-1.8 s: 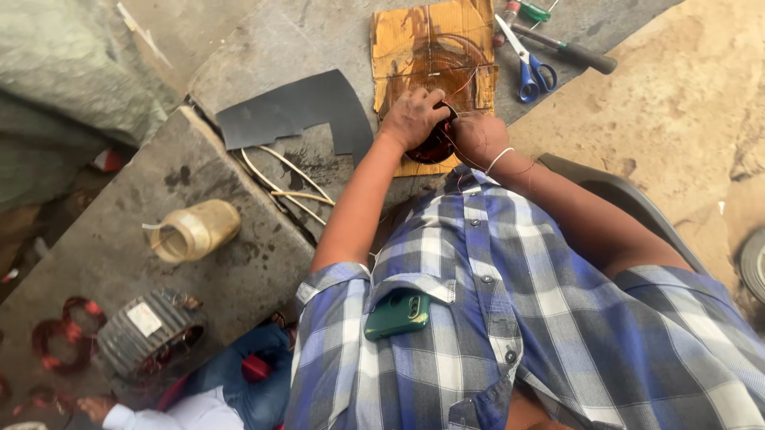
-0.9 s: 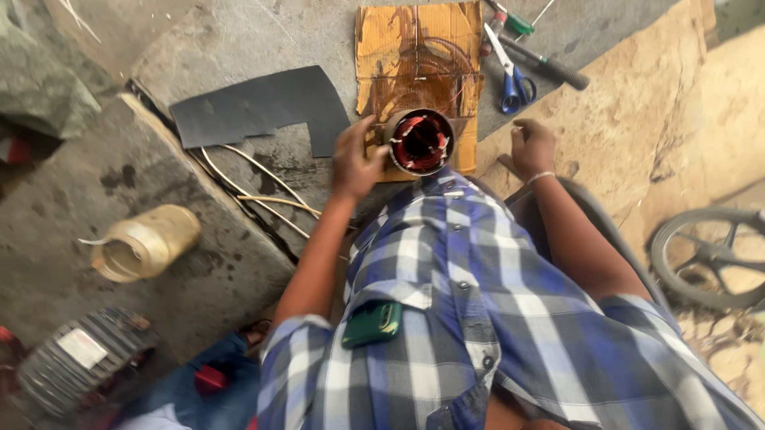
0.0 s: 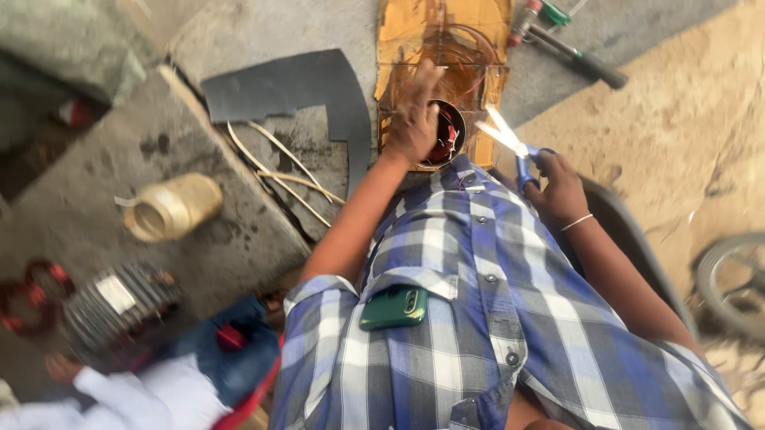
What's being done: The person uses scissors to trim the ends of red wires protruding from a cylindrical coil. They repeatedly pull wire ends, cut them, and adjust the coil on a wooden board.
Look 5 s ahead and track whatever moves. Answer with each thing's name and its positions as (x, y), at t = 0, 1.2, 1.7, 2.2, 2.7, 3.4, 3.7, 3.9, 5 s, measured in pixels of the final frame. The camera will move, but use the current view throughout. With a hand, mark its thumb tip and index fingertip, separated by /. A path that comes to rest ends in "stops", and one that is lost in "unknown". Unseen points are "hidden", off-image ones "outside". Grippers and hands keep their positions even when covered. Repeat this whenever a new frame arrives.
blue-handled scissors: (519, 148) (500, 155) (497, 152) (503, 158) (500, 158) (512, 134) (496, 104) (496, 105) (525, 127)
cylindrical stator coil with red windings: (436, 133) (449, 136) (449, 138) (450, 139) (449, 139) (452, 141) (452, 141) (449, 141) (444, 139)
left hand: (435, 105)/(438, 70) (450, 122)/(462, 115) (453, 125)/(463, 117) (450, 125)/(463, 117) (455, 123)/(462, 119) (456, 119)/(457, 119) (460, 113)/(465, 105) (432, 78)/(437, 48) (442, 128)/(453, 97)
right hand: (526, 184)/(538, 156) (516, 189)/(524, 168) (513, 184)/(520, 164) (515, 192)/(526, 171) (516, 192)/(523, 173) (490, 159)/(509, 160) (475, 132)/(500, 129) (474, 131)/(498, 130) (531, 166)/(545, 145)

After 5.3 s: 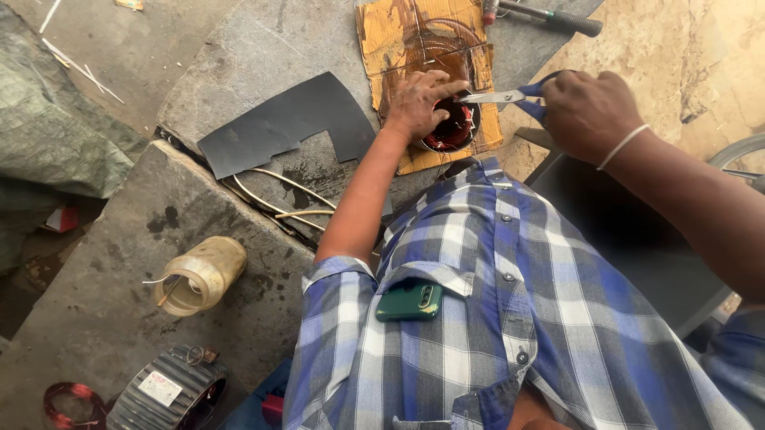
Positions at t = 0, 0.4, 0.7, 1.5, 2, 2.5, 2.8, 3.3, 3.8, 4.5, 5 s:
blue-handled scissors: (514, 97) (502, 102) (491, 106) (473, 99) (465, 96) (496, 98) (533, 76) (490, 57) (477, 68) (462, 74) (458, 74)
cylindrical stator coil with red windings: (448, 119) (449, 118) (450, 120) (449, 121) (448, 119) (444, 117) (435, 116) (435, 116) (429, 122) (422, 124) (421, 124)
left hand: (447, 115)/(468, 83) (456, 117)/(472, 89) (458, 116)/(470, 93) (454, 110)/(461, 93) (449, 93)/(459, 90) (436, 115)/(427, 84) (426, 115)/(418, 114) (400, 145)/(403, 152) (404, 116)/(408, 119) (404, 126)/(400, 123) (402, 126)/(398, 124)
right hand: (544, 106)/(558, 103) (527, 121)/(550, 113) (521, 123)/(539, 121) (498, 110)/(517, 119) (491, 115)/(502, 121) (518, 104)/(537, 81) (562, 107)/(563, 74) (526, 57)/(514, 48) (510, 63)/(507, 57) (486, 69)/(501, 53) (481, 67)/(492, 52)

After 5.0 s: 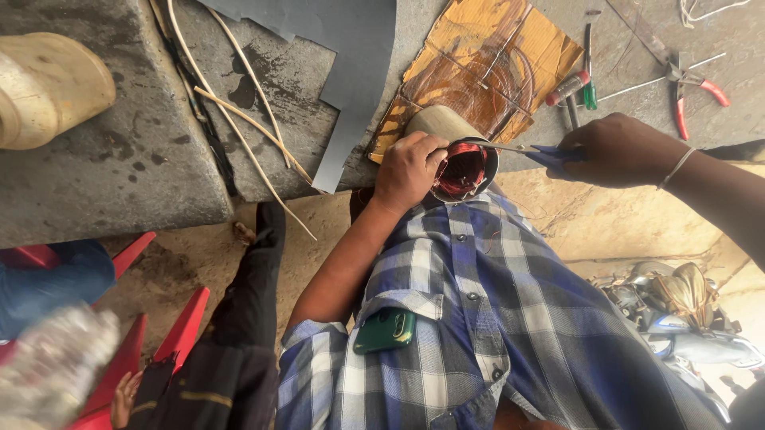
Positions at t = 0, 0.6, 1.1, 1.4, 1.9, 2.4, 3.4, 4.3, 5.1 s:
blue-handled scissors: (526, 150) (507, 138) (496, 137) (584, 127) (597, 131) (599, 116) (540, 129) (533, 130) (510, 127)
cylindrical stator coil with red windings: (457, 159) (457, 155) (457, 157) (458, 157) (442, 151) stops
left hand: (446, 151)/(444, 145) (446, 149)/(445, 144) (449, 154)/(444, 146) (444, 138)/(439, 132) (345, 225)/(337, 222) (508, 206)/(533, 194) (478, 196)/(468, 190) (483, 206)/(461, 196) (481, 202)/(464, 189)
right hand: (553, 173)/(566, 162) (527, 152)/(561, 149) (521, 147)/(557, 149) (610, 157)/(619, 141) (630, 161)/(616, 146) (626, 140)/(615, 127) (582, 138)/(589, 93) (573, 127)/(587, 90) (551, 115)/(552, 93)

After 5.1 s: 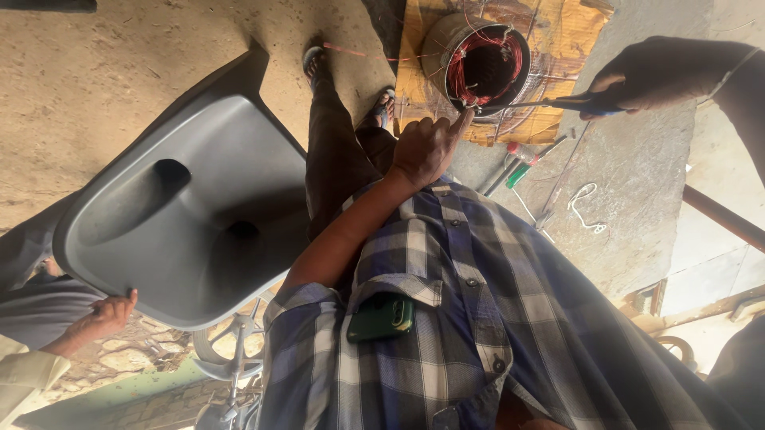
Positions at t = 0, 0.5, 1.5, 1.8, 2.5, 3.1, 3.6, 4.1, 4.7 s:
blue-handled scissors: (550, 103) (541, 102) (527, 124) (530, 127) (617, 100) (504, 217) (465, 189) (447, 185) (453, 164)
cylindrical stator coil with red windings: (479, 66) (479, 66) (479, 66) (479, 66) (479, 66) (490, 69) (488, 84) stops
left hand: (450, 137)/(469, 105) (454, 137)/(469, 107) (451, 138)/(470, 108) (406, 133)/(409, 114) (477, 133)/(500, 119) (491, 110)/(483, 107) (492, 108)/(488, 105) (489, 118)/(496, 112) (491, 118)/(489, 113)
right hand: (596, 116)/(597, 111) (571, 118)/(582, 106) (540, 143)/(565, 147) (545, 147)/(571, 154) (641, 131)/(643, 128) (496, 227)/(486, 224) (439, 210)/(458, 203) (419, 205)/(439, 205) (423, 184)/(448, 186)

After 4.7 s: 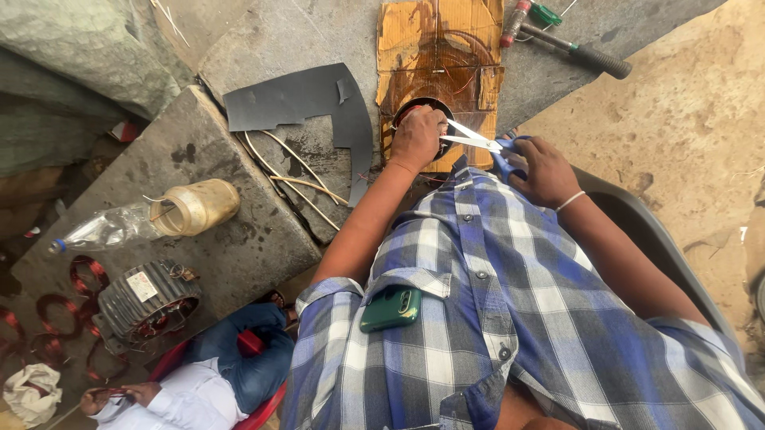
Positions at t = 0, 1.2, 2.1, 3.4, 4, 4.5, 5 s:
blue-handled scissors: (491, 146) (541, 130) (562, 119) (504, 76) (530, 86) (401, 126) (331, 171)
large notched grey insulation sheet: (305, 96) (305, 96) (305, 96) (305, 96) (305, 96) (295, 81) (286, 96)
left hand: (444, 124)/(441, 125) (467, 167)/(480, 159) (351, 149)/(350, 135) (323, 347)/(346, 315) (357, 165)/(339, 168) (336, 146)/(329, 128) (318, 169)/(317, 159)
right hand: (509, 176)/(517, 145) (534, 157)/(549, 146) (553, 142)/(570, 135) (504, 100)/(522, 84) (524, 106)/(532, 102) (421, 131)/(427, 136) (343, 167)/(359, 174)

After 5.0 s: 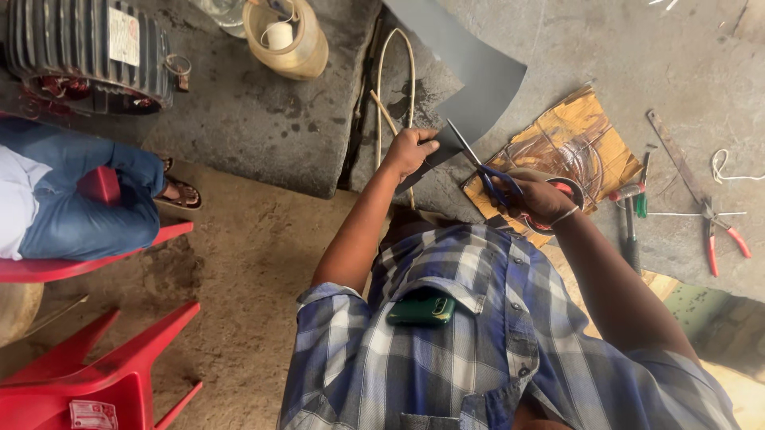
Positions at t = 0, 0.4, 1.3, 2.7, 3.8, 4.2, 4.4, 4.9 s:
blue-handled scissors: (480, 168) (463, 179) (495, 118) (468, 136) stops
cylindrical stator coil with red windings: (553, 201) (553, 201) (553, 201) (553, 201) (539, 200) (553, 204) (549, 188) (533, 194)
small rectangular grey insulation piece: hidden (413, 168) (394, 123) (645, 185) (633, 215) (650, 240) (655, 245) (654, 268)
left hand: (439, 142)/(439, 131) (419, 152)/(418, 140) (386, 125)/(374, 93) (545, 287)/(540, 271) (532, 184)/(534, 163) (559, 193)/(559, 180) (580, 173)/(557, 160) (544, 252)/(554, 240)
right hand: (497, 178)/(494, 193) (482, 194)/(480, 209) (484, 147)/(496, 152) (635, 187)/(637, 180) (638, 203)/(611, 204) (655, 226)/(630, 226) (660, 232)/(636, 231) (651, 258)/(645, 252)

